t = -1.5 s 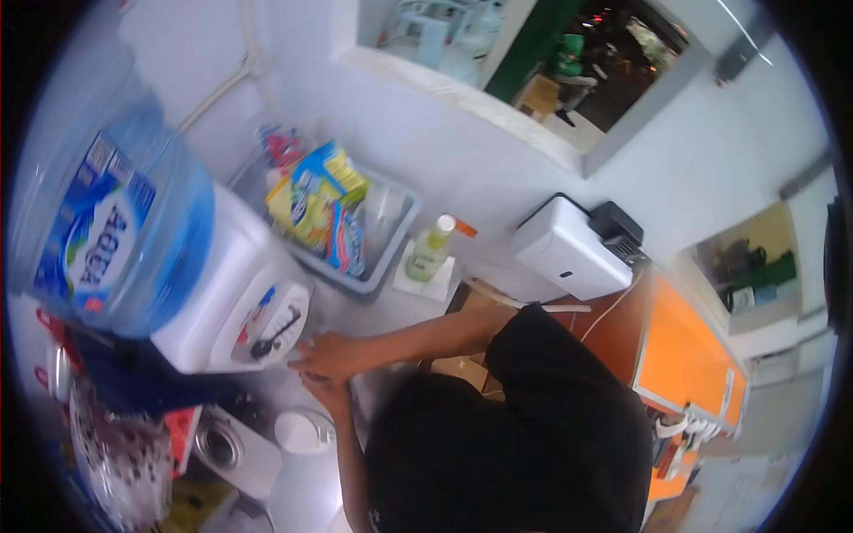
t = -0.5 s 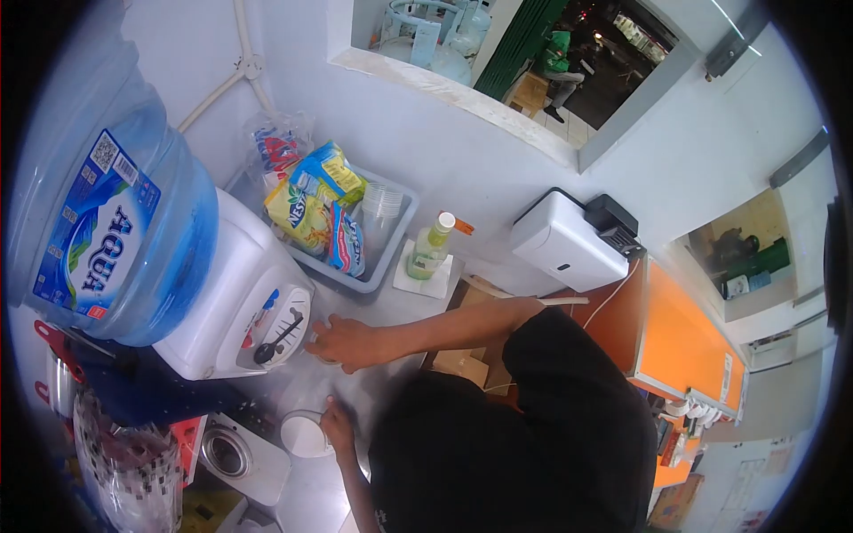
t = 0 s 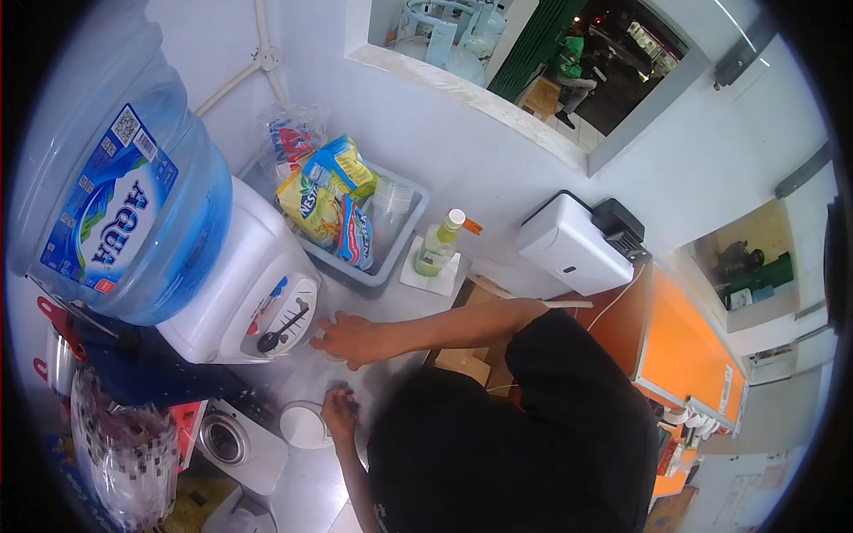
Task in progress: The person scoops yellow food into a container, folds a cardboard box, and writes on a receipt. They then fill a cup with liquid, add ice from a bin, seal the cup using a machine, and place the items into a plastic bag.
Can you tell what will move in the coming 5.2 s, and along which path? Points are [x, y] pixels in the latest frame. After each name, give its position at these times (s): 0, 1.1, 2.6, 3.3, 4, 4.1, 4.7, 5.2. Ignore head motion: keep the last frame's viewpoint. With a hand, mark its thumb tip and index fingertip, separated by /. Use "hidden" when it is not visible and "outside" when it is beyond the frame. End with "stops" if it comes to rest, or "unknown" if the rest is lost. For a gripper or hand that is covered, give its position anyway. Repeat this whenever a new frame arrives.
left hand: [336, 386]/[348, 394] [330, 390]/[314, 375] [326, 380]/[327, 377] [302, 385]/[289, 372] [327, 398]/[295, 381] [332, 396]/[296, 378] [334, 392]/[306, 373] [315, 390]/[330, 399]
right hand: [356, 360]/[313, 341] [350, 364]/[312, 342] [349, 371]/[314, 347] [345, 373]/[309, 348] [352, 374]/[313, 346] [355, 374]/[317, 345] [359, 378]/[322, 349] [354, 381]/[317, 353]

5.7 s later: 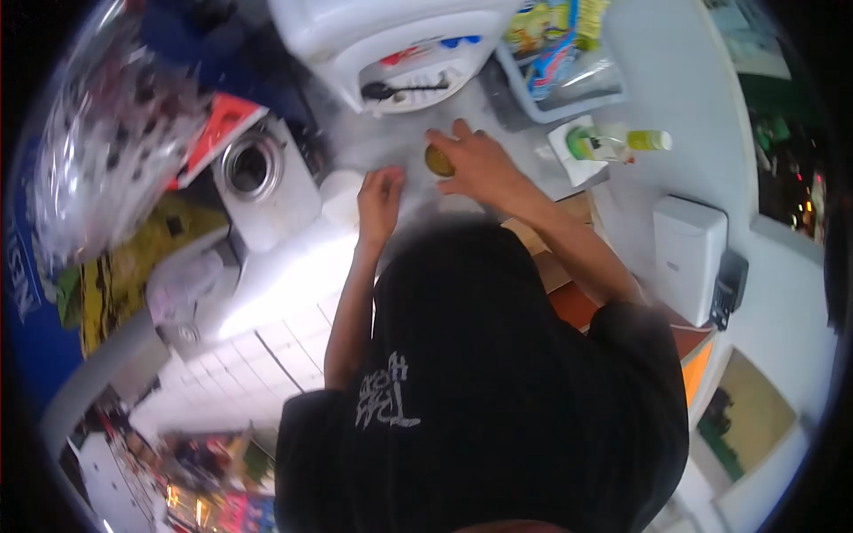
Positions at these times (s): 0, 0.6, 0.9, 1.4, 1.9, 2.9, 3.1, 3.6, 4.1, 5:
clear plastic cup: [441, 159] [430, 163] [430, 161] [421, 166] [430, 147] [450, 68] [451, 67] [450, 66] [452, 66] [340, 305]
left hand: [399, 175]/[398, 168] [402, 180]/[401, 160] [403, 178]/[403, 158] [414, 188]/[399, 150] [456, 163]/[419, 120] [474, 78]/[432, 44] [473, 78]/[432, 45] [477, 77]/[434, 43] [481, 78]/[434, 44] [351, 334]/[344, 254]
right hand: [447, 184]/[432, 131] [439, 183]/[424, 136] [437, 183]/[421, 135] [431, 188]/[414, 139] [435, 168]/[430, 111] [483, 76]/[478, 44] [481, 75]/[477, 44] [483, 78]/[479, 44] [488, 82]/[491, 38] [482, 298]/[473, 285]

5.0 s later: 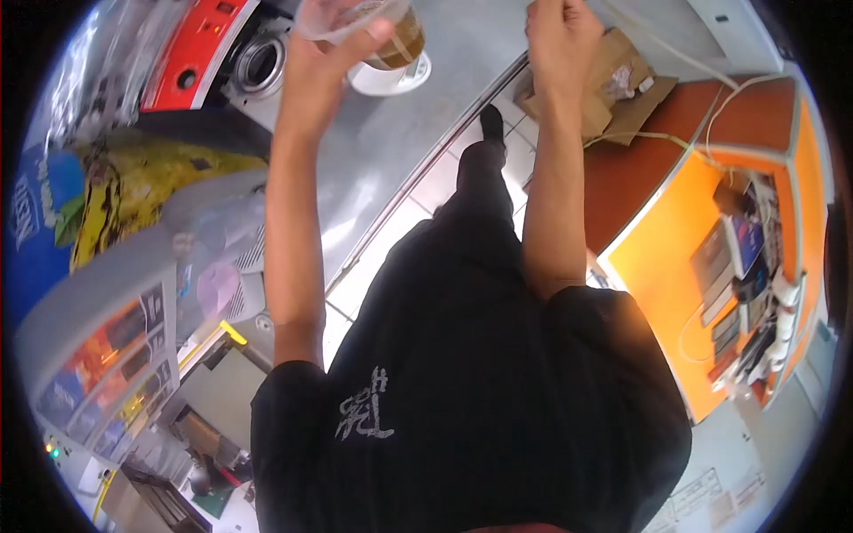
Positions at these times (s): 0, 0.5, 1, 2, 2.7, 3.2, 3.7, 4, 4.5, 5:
clear plastic cup: [371, 27] [345, 298] [414, 255] [405, 257] [397, 261] [394, 256] [402, 239] [402, 223] [400, 210] [407, 211]
red cooler lid: hidden hidden [366, 152] [343, 202] [302, 202] [315, 191] [329, 146] [341, 140] stops
left hand: [391, 27]/outside [388, 335]/[321, 257] [436, 270]/[404, 239] [416, 260]/[393, 250] [408, 261]/[387, 256] [404, 256]/[384, 251] [413, 239]/[390, 237] [414, 223]/[392, 221] [410, 209]/[389, 207] [414, 206]/[398, 204]
right hand: outside [451, 173]/[451, 171] [386, 165]/[396, 157] [352, 235]/[334, 237] [305, 236]/[296, 238] [316, 209]/[295, 224] [354, 142]/[328, 154] [351, 140]/[329, 150] [374, 132]/[366, 138] [373, 119]/[374, 114]

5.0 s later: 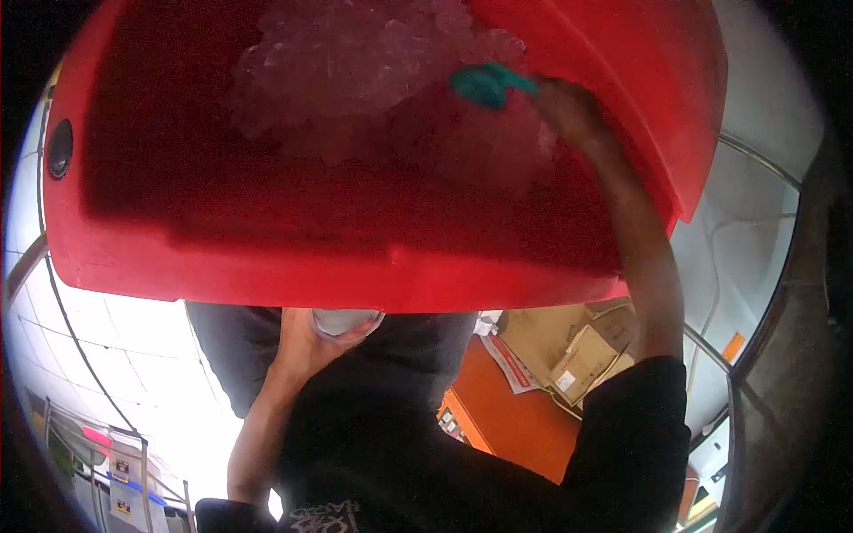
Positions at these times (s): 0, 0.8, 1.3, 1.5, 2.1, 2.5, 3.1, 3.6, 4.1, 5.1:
clear plastic cup: [345, 320] hidden hidden hidden [355, 323] [352, 325] [321, 476] [622, 276] [613, 191] [341, 160]
teal plastic scoop: [485, 84] [537, 66] [491, 72] [457, 67] [421, 138] [462, 191] outside hidden hidden hidden
left hand: [373, 329]/[339, 274] [343, 331]/[332, 304] [358, 329]/[350, 303] [365, 325]/[354, 296] [378, 318]/[359, 282] [375, 340]/[333, 287] [366, 452]/[232, 496] [603, 326]/[698, 114] [597, 277]/[594, 57] [496, 328]/outside
right hand: [529, 89]/[530, 85] [565, 88]/[570, 96] [510, 78]/[510, 65] [477, 68]/[473, 61] [460, 132]/[453, 125] [531, 163]/[525, 170] [634, 250]/[602, 246] [728, 374]/[688, 324] [759, 351]/[761, 306] [443, 104]/[442, 89]

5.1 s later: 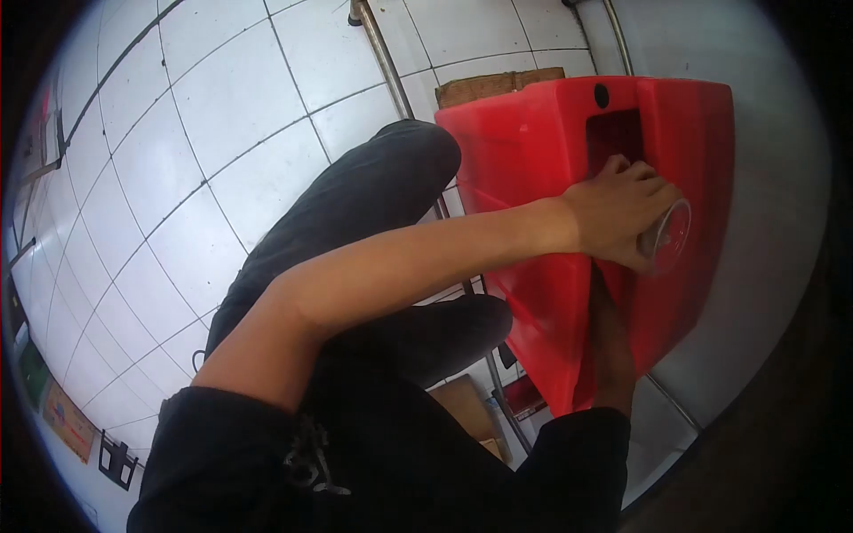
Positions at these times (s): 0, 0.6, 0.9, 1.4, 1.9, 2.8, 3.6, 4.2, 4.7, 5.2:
clear plastic cup: [662, 236] [652, 212] [638, 193] [629, 202] [637, 198] [616, 233] [416, 300] outside hidden hidden
red cooler lid: [693, 200] [693, 200] [693, 200] [693, 200] [693, 200] [667, 237] [648, 308] [648, 308] hidden hidden
teal plastic scoop: hidden [602, 264] [626, 306] [682, 267] [710, 299] hidden hidden hidden hidden hidden
left hand: [648, 275]/[673, 196] [655, 282]/[681, 216] [650, 267]/[678, 201] [635, 274]/[671, 214] [651, 280]/[683, 203] [622, 371]/[694, 268] [427, 443]/[487, 368] outside unknown
right hand: [542, 235]/[545, 228] [595, 305]/[585, 296] [618, 346]/[603, 334] [676, 324]/[678, 309] [685, 355]/[700, 342] [636, 334]/[625, 314] [594, 379]/[576, 368] [498, 389]/[493, 390] unknown

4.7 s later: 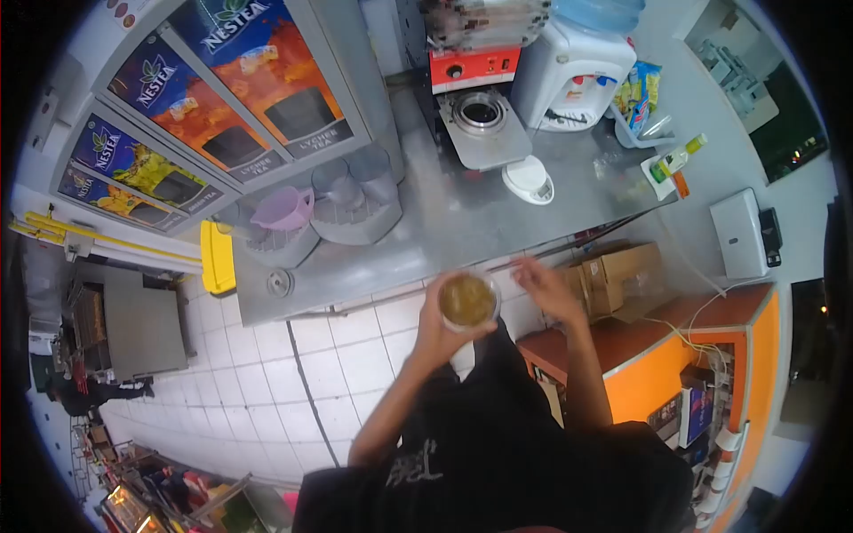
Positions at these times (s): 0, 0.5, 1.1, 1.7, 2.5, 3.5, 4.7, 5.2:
clear plastic cup: [468, 301] [514, 171] [478, 100] [471, 113] [499, 120] stops
metal sealer tray with cup ring: [484, 128] [484, 128] [484, 128] [484, 128] [511, 138] [511, 139] [504, 127] [499, 118]
left hand: [493, 320]/[456, 268] [542, 180]/[502, 136] [475, 189]/[437, 172] [490, 59]/[480, 42] outside outside outside outside
right hand: [515, 282]/[514, 263] [530, 182]/[520, 106] [483, 107]/[478, 73] [474, 122]/[475, 88] [516, 173]/[507, 178] [506, 168]/[497, 172] [492, 153]/[487, 157] [484, 135]/[484, 138]

